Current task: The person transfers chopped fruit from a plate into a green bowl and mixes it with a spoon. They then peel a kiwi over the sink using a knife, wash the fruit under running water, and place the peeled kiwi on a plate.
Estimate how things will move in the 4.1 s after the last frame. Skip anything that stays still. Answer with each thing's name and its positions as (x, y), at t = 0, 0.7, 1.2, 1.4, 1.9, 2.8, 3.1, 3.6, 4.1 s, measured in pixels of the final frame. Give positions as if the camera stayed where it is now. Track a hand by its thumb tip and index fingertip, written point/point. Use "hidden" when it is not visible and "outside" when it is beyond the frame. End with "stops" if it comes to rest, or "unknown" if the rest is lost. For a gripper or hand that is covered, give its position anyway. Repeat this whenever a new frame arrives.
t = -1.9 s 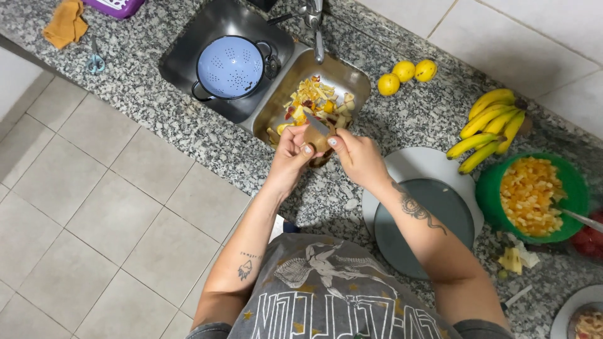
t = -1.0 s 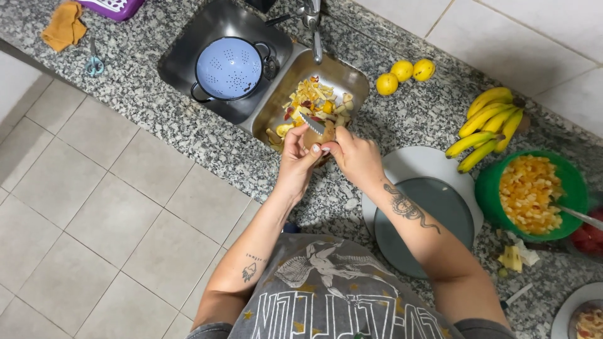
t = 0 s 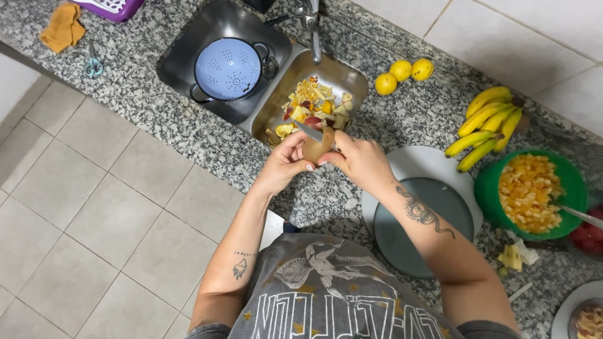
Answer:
kiwi: (317, 147) (315, 143) (307, 136) (301, 132) (290, 127) (308, 105) (320, 81) (314, 78) (289, 53)
small serrated knife: (315, 135) (315, 135) (307, 140) (308, 135) (328, 124) outside outside (314, 32) (321, 70)
chrome faucet lever: (313, 5) (313, 5) (313, 5) (313, 5) (313, 5) outside outside stops
left hand: (314, 167)/(313, 129) (318, 157)/(310, 126) (317, 149)/(298, 123) (313, 144)/(290, 116) (296, 137)/(279, 107) (318, 111)/(311, 103) (332, 85)/(321, 75) (325, 73)/(318, 70) (293, 54)/(291, 39)
right hand: (318, 158)/(339, 148) (319, 157)/(335, 143) (318, 149)/(327, 142) (318, 135)/(326, 161) (332, 95)/(317, 122) (323, 7)/outside (312, 7)/outside (324, 96)/(324, 95) (337, 85)/(330, 77)

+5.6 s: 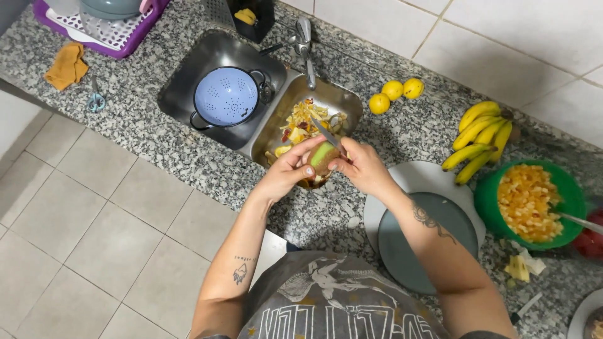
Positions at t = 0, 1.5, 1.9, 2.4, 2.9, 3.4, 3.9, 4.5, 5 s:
kiwi: (323, 157) (312, 138) (308, 134) (313, 143) (312, 141) (311, 136) (306, 134) (302, 129) (310, 134)
small serrated knife: (331, 138) (314, 131) (321, 118) (321, 124) (315, 125) (311, 125) (308, 126) (316, 112) (316, 117)
left hand: (317, 167)/(323, 133) (314, 142)/(305, 125) (307, 142)/(300, 114) (308, 156)/(311, 123) (309, 153)/(306, 126) (310, 145)/(304, 121) (310, 141)/(298, 121) (306, 139)/(294, 109) (310, 150)/(308, 117)
right hand: (324, 161)/(342, 159) (320, 146)/(337, 143) (314, 140)/(324, 143) (310, 161)/(330, 144) (313, 151)/(336, 144) (317, 141)/(333, 140) (315, 140)/(332, 137) (314, 142)/(329, 139) (307, 152)/(330, 140)

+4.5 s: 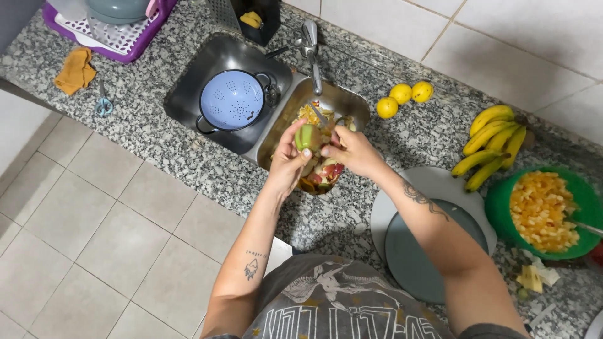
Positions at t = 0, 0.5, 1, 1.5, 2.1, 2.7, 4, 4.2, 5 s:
small serrated knife: (323, 121) (323, 127) (318, 129) (313, 132) (311, 139) (323, 131) (325, 130) (324, 132) (315, 131)
left hand: (313, 149)/(301, 118) (317, 160)/(315, 126) (318, 155)/(309, 124) (317, 151)/(305, 123) (316, 150)/(302, 130) (317, 146)/(307, 120) (315, 154)/(314, 126) (314, 154)/(312, 127) (305, 145)/(307, 120)
right hand: (320, 151)/(336, 148) (314, 163)/(337, 150) (314, 155)/(339, 149) (317, 149)/(336, 144) (319, 146)/(334, 149) (330, 133)/(341, 158) (309, 160)/(337, 150) (310, 157)/(337, 153) (315, 145)/(325, 148)

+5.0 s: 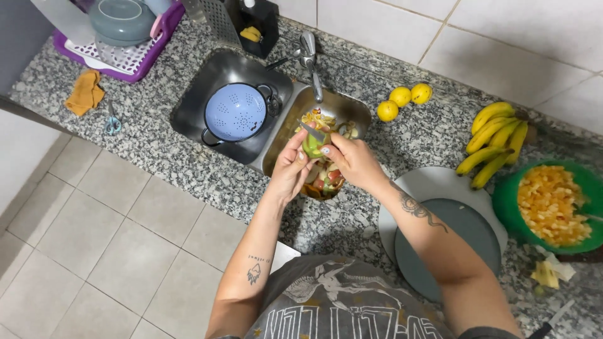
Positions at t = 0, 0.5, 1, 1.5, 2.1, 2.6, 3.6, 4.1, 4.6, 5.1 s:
kiwi: (315, 145) (294, 133) (301, 136) (284, 131) (301, 145) (301, 139) (304, 150) (301, 145) (300, 139) (302, 150)
small serrated knife: (318, 136) (298, 126) (316, 133) (327, 136) (303, 133) stops
left hand: (310, 150)/(310, 125) (299, 142)/(289, 115) (312, 148)/(298, 117) (289, 142)/(276, 114) (301, 157)/(301, 129) (301, 149)/(299, 126) (302, 163)/(303, 133) (302, 157)/(303, 128) (306, 153)/(299, 125) (301, 163)/(305, 136)
right hand: (320, 149)/(329, 152) (303, 141)/(318, 134) (321, 131)/(327, 157) (330, 134)/(332, 160) (298, 162)/(321, 156) (306, 149)/(321, 149) (301, 167)/(321, 155) (299, 156)/(322, 157) (310, 145)/(317, 154) (298, 167)/(322, 155)

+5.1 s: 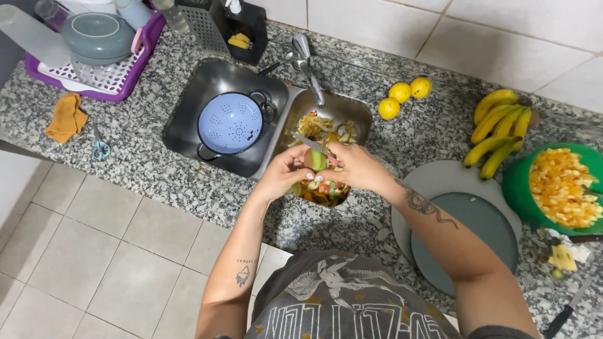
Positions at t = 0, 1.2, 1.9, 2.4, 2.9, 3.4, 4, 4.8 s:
kiwi: (315, 160) (306, 149) (310, 150) (311, 153) stops
left hand: (316, 174)/(316, 145) (304, 150)/(304, 131) (313, 153)/(307, 136) (304, 161)/(302, 135) (309, 169)/(310, 137) (308, 166)/(306, 140) (310, 163)/(307, 137) (308, 156)/(309, 134)
right hand: (313, 178)/(336, 163) (311, 165)/(328, 160) (313, 164)/(334, 156) (314, 162)/(333, 157) (308, 179)/(333, 164) (310, 172)/(334, 158) (308, 174)/(333, 160) (310, 171)/(328, 151)

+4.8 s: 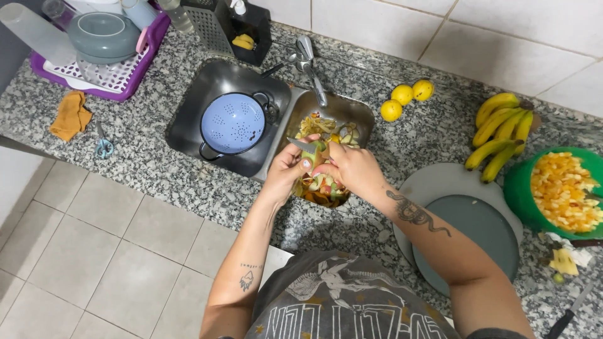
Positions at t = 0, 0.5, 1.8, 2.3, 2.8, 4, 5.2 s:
small serrated knife: (309, 147) (310, 139) (320, 142) (311, 146) (309, 143) (326, 129) (304, 145)
left hand: (311, 157)/(312, 135) (311, 157)/(312, 141) (315, 164)/(312, 136) (315, 153)/(313, 132) (305, 141)/(314, 132) (292, 139)/(307, 138) (300, 139)/(311, 139)
right hand: (313, 172)/(331, 152) (318, 151)/(327, 148) (318, 166)/(335, 153) (321, 155)/(334, 152) (309, 178)/(331, 158) (325, 141)/(327, 154) (309, 167)/(327, 155)

